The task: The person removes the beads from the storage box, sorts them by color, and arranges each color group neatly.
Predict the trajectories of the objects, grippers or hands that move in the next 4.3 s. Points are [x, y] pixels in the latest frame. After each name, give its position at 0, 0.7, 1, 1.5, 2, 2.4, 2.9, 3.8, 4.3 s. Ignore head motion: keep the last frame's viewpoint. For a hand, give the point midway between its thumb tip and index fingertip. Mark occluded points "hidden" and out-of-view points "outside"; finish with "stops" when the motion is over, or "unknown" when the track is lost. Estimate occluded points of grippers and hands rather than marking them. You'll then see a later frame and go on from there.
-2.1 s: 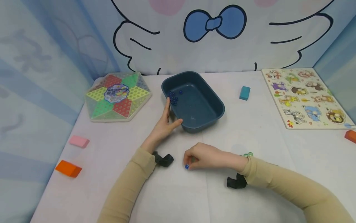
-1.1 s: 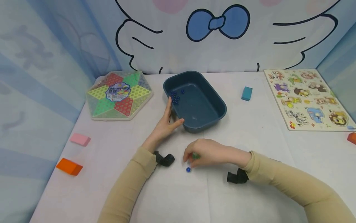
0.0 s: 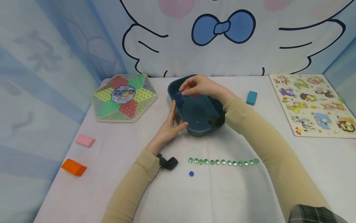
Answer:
blue glass bead: [187, 95] [187, 95] [187, 95] [187, 95] [186, 94] [182, 88] [187, 92] [199, 143] [198, 167]
right hand: [182, 93] [187, 93] [187, 94] [188, 95] [188, 94] [184, 90] [188, 93] [200, 143] [199, 168]

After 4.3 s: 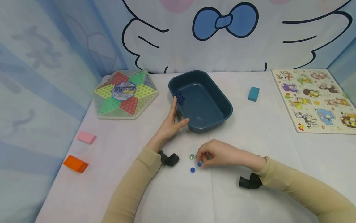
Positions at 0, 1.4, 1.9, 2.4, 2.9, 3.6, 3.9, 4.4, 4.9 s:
blue glass bead: hidden hidden hidden hidden hidden hidden [183, 97] [182, 91] [182, 87]
right hand: [201, 165] [199, 164] [194, 117] [185, 86] [185, 90] [184, 98] [184, 98] [184, 93] [182, 89]

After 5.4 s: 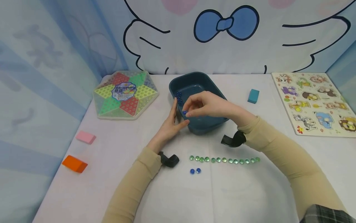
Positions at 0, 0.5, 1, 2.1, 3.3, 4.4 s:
blue glass bead: [185, 113] [197, 148] [205, 168] [204, 171] stops
right hand: [187, 114] [198, 149] [206, 168] [204, 167] [184, 89] [184, 104]

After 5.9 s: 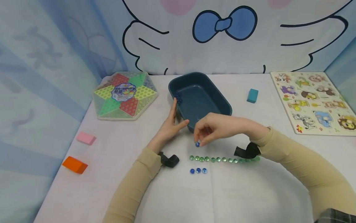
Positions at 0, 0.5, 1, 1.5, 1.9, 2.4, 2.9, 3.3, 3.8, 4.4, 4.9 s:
blue glass bead: [197, 144] [210, 165] [210, 169] stops
right hand: [199, 145] [211, 166] [211, 168] [210, 170] [209, 165] [195, 105] [184, 85] [181, 96] [181, 103] stops

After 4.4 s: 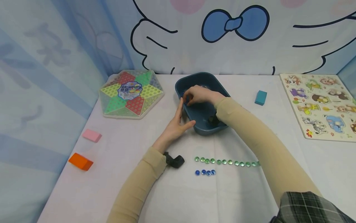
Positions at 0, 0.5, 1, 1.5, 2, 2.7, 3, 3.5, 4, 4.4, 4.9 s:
blue glass bead: hidden hidden [187, 104] [193, 97] [211, 127] [221, 172] stops
right hand: [186, 103] [187, 104] [187, 104] [194, 98] [212, 127] [221, 173] [220, 173] [221, 173] [220, 171] [215, 158] [199, 98]

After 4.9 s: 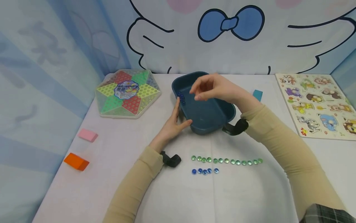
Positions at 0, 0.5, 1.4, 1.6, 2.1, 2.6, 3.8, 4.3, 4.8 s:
blue glass bead: hidden hidden hidden hidden [183, 103] [182, 92] [216, 140] [225, 170] [224, 170]
right hand: [195, 97] [185, 86] [185, 102] [184, 103] [184, 102] [183, 92] [217, 143] [224, 171] [224, 172]

